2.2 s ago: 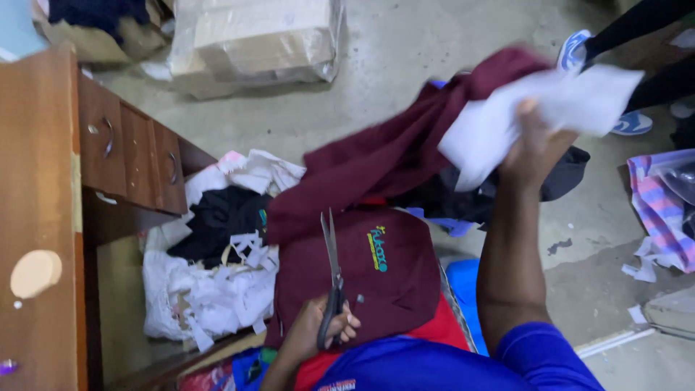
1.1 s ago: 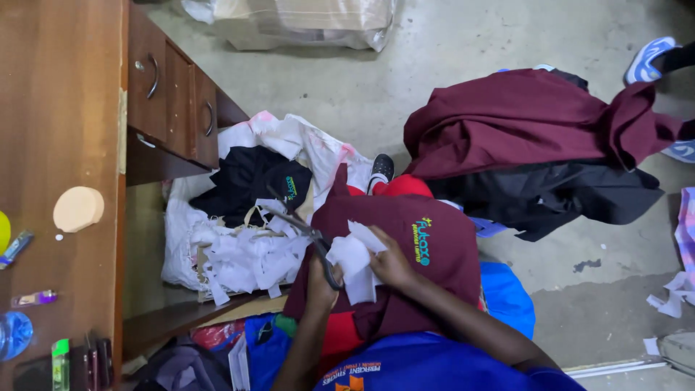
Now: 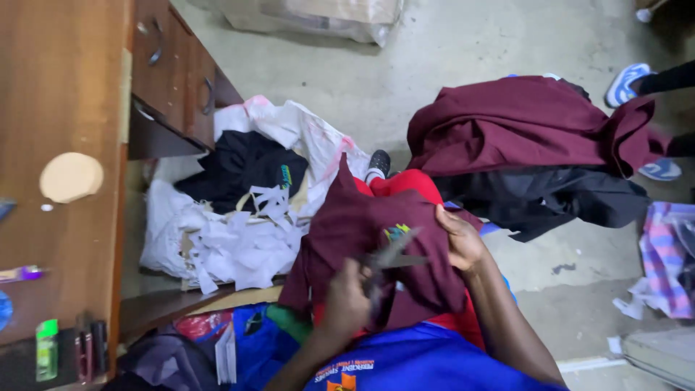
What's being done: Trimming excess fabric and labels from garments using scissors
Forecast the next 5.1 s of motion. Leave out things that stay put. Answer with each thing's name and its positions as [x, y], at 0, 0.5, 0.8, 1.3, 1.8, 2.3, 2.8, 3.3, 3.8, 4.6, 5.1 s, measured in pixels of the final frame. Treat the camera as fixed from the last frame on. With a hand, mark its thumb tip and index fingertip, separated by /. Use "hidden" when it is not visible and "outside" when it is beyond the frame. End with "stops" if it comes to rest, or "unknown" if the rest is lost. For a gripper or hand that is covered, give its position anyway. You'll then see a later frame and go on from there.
large black-handled scissors: [378, 264] [358, 239] [373, 240] [407, 314] [409, 314] [409, 314] [409, 314] [409, 314] [419, 299] [332, 289] [333, 242]
maroon garment with embroidered logo: [380, 244] [391, 262] [396, 264] [395, 256] [398, 244] [403, 248] [395, 246] [392, 258] [385, 240] [442, 244] [420, 232]
left hand: [376, 282]/[363, 278] [354, 269]/[345, 258] [384, 275]/[363, 267] [382, 324]/[383, 315] [431, 258]/[428, 253] [421, 279]/[419, 275] [427, 283]/[420, 283] [387, 260]/[375, 236] [395, 313]/[395, 297] [330, 322]/[331, 311] [394, 280]/[385, 268]
right hand: [436, 209]/[414, 210] [447, 215]/[425, 218] [450, 214]/[424, 217] [437, 216]/[424, 219] [425, 239]/[418, 239] [433, 234]/[424, 232] [434, 234]/[427, 233] [419, 245]/[428, 255] [455, 207]/[418, 207] [391, 231]/[386, 241] [411, 240]/[370, 247]

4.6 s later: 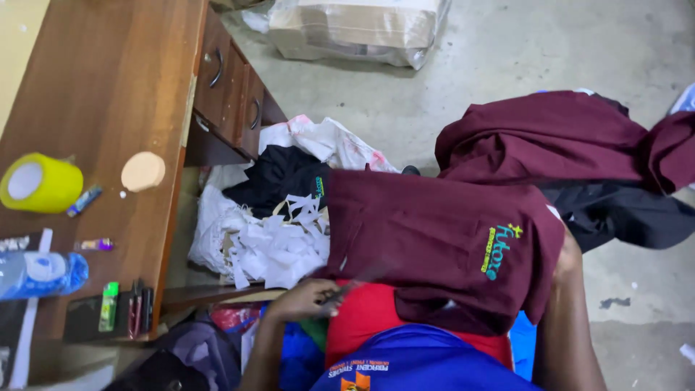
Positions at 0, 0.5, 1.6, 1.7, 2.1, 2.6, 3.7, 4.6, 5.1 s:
large black-handled scissors: [347, 288] [349, 242] [383, 241] [398, 240] [365, 236] [429, 237] [398, 242] [425, 267] [420, 272]
maroon garment with embroidered logo: [445, 244] [421, 231] [381, 221] [376, 227] [375, 209] [375, 212] [394, 224] [397, 223] [388, 223]
white embroidery backing sheet: hidden [404, 265] [407, 214] [427, 216] [427, 225] [428, 223] [465, 215] [472, 207] [464, 218]
left hand: [338, 314]/[340, 304] [398, 277]/[391, 265] [397, 256]/[402, 247] [425, 261]/[423, 257] [401, 253]/[392, 247] [407, 267]/[403, 242] [415, 273]/[408, 268] [417, 316]/[407, 312] [414, 309]/[404, 306]
right hand: [397, 230]/[393, 241] [415, 240]/[377, 245] [437, 222]/[436, 213] [450, 213]/[450, 211] [437, 213]/[442, 198] [427, 240]/[428, 225] [468, 214]/[473, 222] [480, 208]/[473, 212] [468, 225]/[466, 236]

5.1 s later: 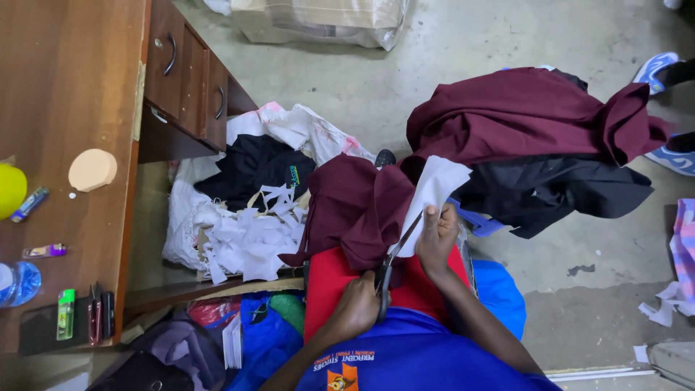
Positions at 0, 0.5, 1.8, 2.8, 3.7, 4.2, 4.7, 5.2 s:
large black-handled scissors: [393, 256] [395, 261] [370, 245] [375, 259] [369, 263] [357, 263] [345, 269] [347, 277]
white embroidery backing sheet: [430, 201] [430, 209] [410, 240] [425, 256] [408, 262] [402, 264] [422, 258] [409, 263]
left hand: [385, 293]/[376, 290] [399, 298]/[383, 304] [338, 260]/[340, 254] [342, 296]/[342, 292] [342, 301]/[345, 296] [323, 288]/[328, 281] [312, 292]/[321, 273] [315, 306]/[320, 304]
right hand: [433, 208]/[433, 219] [429, 229]/[432, 242] [455, 203]/[408, 221] [424, 245]/[414, 227] [406, 261]/[399, 252] [406, 251]/[405, 232] [417, 237]/[422, 229] [408, 252]/[416, 259]

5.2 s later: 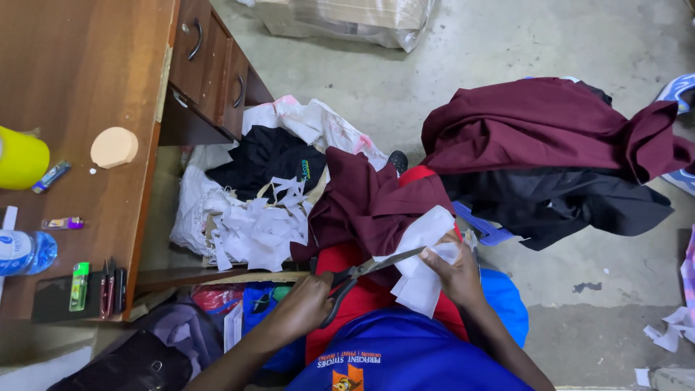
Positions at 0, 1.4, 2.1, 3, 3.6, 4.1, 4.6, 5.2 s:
large black-handled scissors: [358, 270] [372, 260] [370, 265] [377, 277] [380, 288] [381, 271] [390, 250] [378, 192]
maroon garment with embroidered logo: [371, 206] [365, 206] [371, 208] [371, 210] [370, 210] [372, 203] [364, 203] [385, 199]
white embroidery backing sheet: [424, 261] [398, 266] [458, 241] [478, 251] [442, 272] [426, 256] [419, 262] [409, 272]
left hand: [325, 297]/[330, 295] [350, 288]/[348, 288] [357, 296]/[350, 286] [368, 305]/[360, 293] [366, 319]/[360, 313] [371, 308]/[369, 301] [383, 282]/[372, 281] [393, 221]/[386, 213]
right hand: [423, 250]/[430, 258] [397, 277]/[393, 271] [450, 239]/[456, 244] [441, 258]/[435, 245] [428, 240]/[426, 236] [424, 224]/[428, 222] [412, 236]/[414, 239] [392, 243]/[394, 238]

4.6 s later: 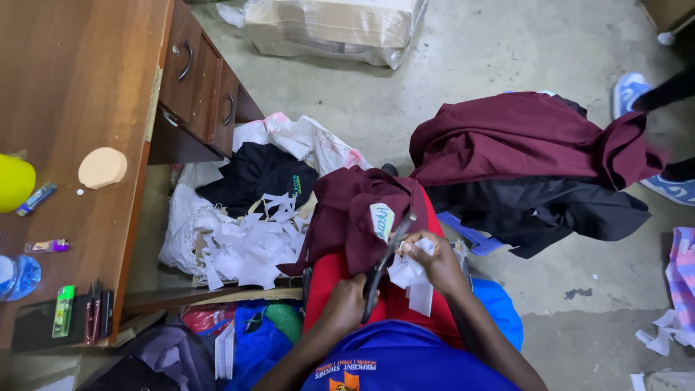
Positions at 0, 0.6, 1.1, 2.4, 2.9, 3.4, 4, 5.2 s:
large black-handled scissors: [383, 261] [371, 204] [359, 178] [296, 205] [244, 225] [264, 235] [238, 194] [81, 225]
maroon garment with embroidered logo: [356, 215] [378, 210] [502, 155] [485, 172] stops
white embroidery backing sheet: [413, 272] [403, 283] [580, 187] [320, 248] hidden hidden hidden hidden
small dark red thread snips: [92, 314] [92, 314] [92, 314] [92, 314] [92, 314] [92, 314] [92, 314] [97, 297]
left hand: [377, 293]/[367, 292] [385, 232]/[379, 224] [388, 209]/[385, 206] [323, 225]/[315, 217] [248, 230]/[240, 230] [270, 228]/[263, 231] [251, 221]/[239, 220] [112, 295]/[79, 306]
right hand: [405, 246]/[406, 249] [385, 253]/[387, 249] [634, 152]/[652, 131] [315, 230]/[304, 211] [316, 217]/[315, 207] [312, 216]/[310, 215] [323, 222]/[326, 219] [329, 223]/[326, 215]

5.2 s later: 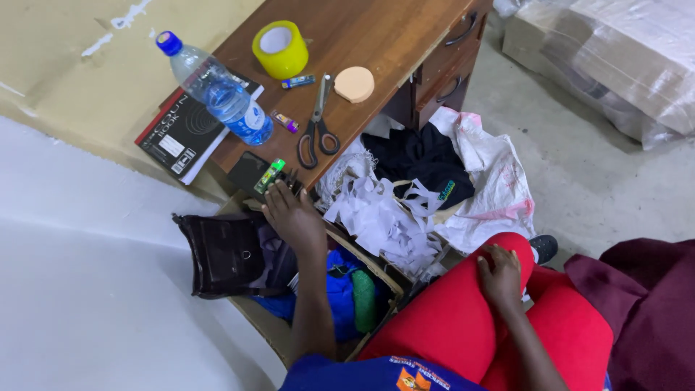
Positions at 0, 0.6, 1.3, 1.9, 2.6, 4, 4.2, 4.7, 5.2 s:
small dark red thread snips: [291, 182] [442, 194] [447, 173] [451, 156] [502, 318] outside outside stops
black garment with embroidered logo: [421, 161] [421, 161] [424, 152] [428, 142] [558, 355] [561, 377] [559, 377] [571, 380] [579, 384]
left hand: [302, 190]/[281, 181] [455, 197]/[444, 195] [461, 196]/[460, 194] [466, 150]/[470, 152] [536, 344]/[560, 359] outside outside outside outside
right hand: [479, 256]/[481, 246] [509, 245]/[514, 240] [510, 242]/[518, 243] [504, 246]/[512, 243] outside/[535, 386] outside outside outside outside

